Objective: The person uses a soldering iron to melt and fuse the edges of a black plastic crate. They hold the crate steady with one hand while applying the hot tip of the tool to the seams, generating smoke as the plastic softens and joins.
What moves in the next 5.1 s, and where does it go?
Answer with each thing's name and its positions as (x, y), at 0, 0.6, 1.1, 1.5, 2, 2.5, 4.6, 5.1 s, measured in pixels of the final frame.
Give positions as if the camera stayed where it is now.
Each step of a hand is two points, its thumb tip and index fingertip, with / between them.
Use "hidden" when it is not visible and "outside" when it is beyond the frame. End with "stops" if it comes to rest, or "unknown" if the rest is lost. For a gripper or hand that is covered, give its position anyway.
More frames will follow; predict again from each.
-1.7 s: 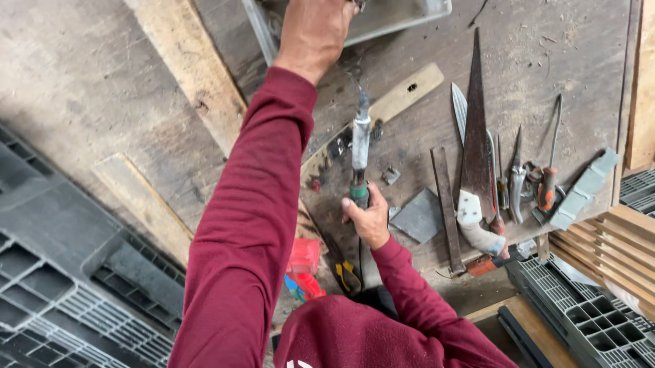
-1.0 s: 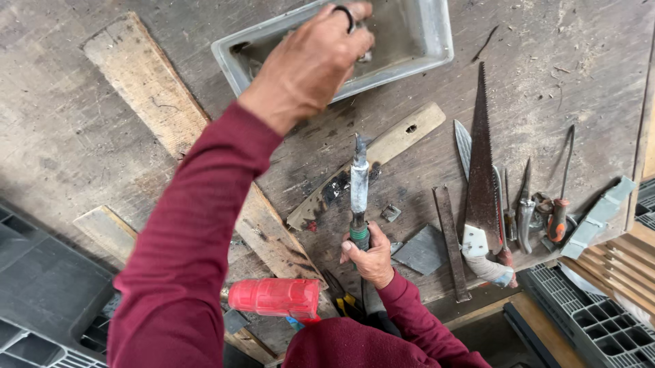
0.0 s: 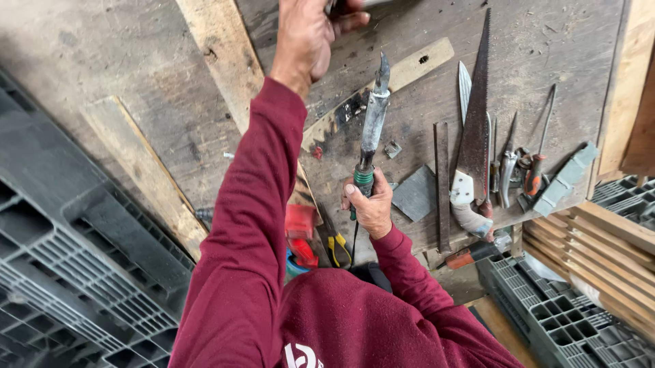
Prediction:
soldering iron with green handle: (368, 148) (360, 202) (348, 226) (339, 237) (339, 233) (336, 233) (333, 236) (331, 249)
crumpled gray rag: (327, 80) (315, 189) (270, 256) (276, 251) (282, 247) (270, 247) (261, 225) (262, 226)
right hand: (348, 187)/(355, 173) (358, 242)/(360, 225) (347, 260)/(350, 246) (335, 273)/(339, 259) (333, 265)/(339, 253) (332, 265)/(339, 254) (325, 268)/(331, 257) (329, 282)/(337, 268)

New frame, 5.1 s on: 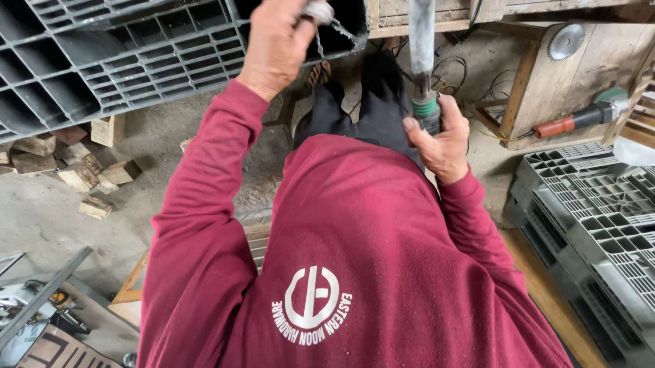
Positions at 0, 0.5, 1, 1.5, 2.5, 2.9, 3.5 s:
soldering iron with green handle: (422, 70) (419, 104) (437, 87) (424, 86) (432, 78) (430, 72) (428, 67)
crumpled gray rag: (319, 12) (324, 2) (328, 1) (319, 9) (297, 29) (299, 17) (309, 17)
left hand: (310, 17)/(316, 5) (337, 27)/outside (337, 18)/outside unknown
right hand: (407, 118)/(422, 99) (424, 152)/(437, 121) (456, 137)/(452, 122) (458, 112)/(430, 122) (473, 105)/(450, 103) (472, 88)/(447, 98) (469, 88)/(452, 76)

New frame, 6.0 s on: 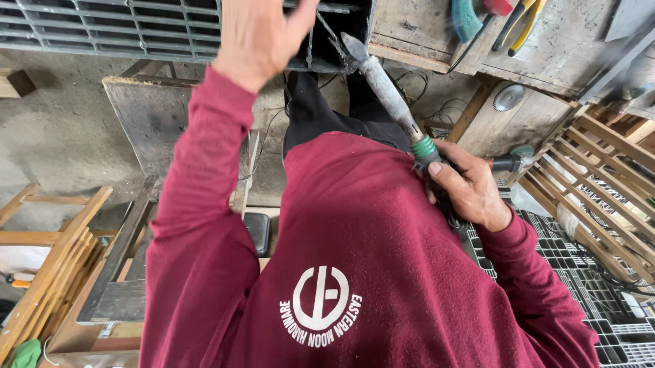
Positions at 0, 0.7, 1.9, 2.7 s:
soldering iron with green handle: (410, 127) (402, 121) (376, 131) (355, 131)
left hand: (304, 7)/(293, 9) (325, 66)/(328, 50) (314, 67)/(317, 46) (303, 67)/(307, 44)
right hand: (434, 165)/(423, 142) (436, 148)/(412, 158) (401, 163)/(386, 176) (371, 166)/(358, 160)

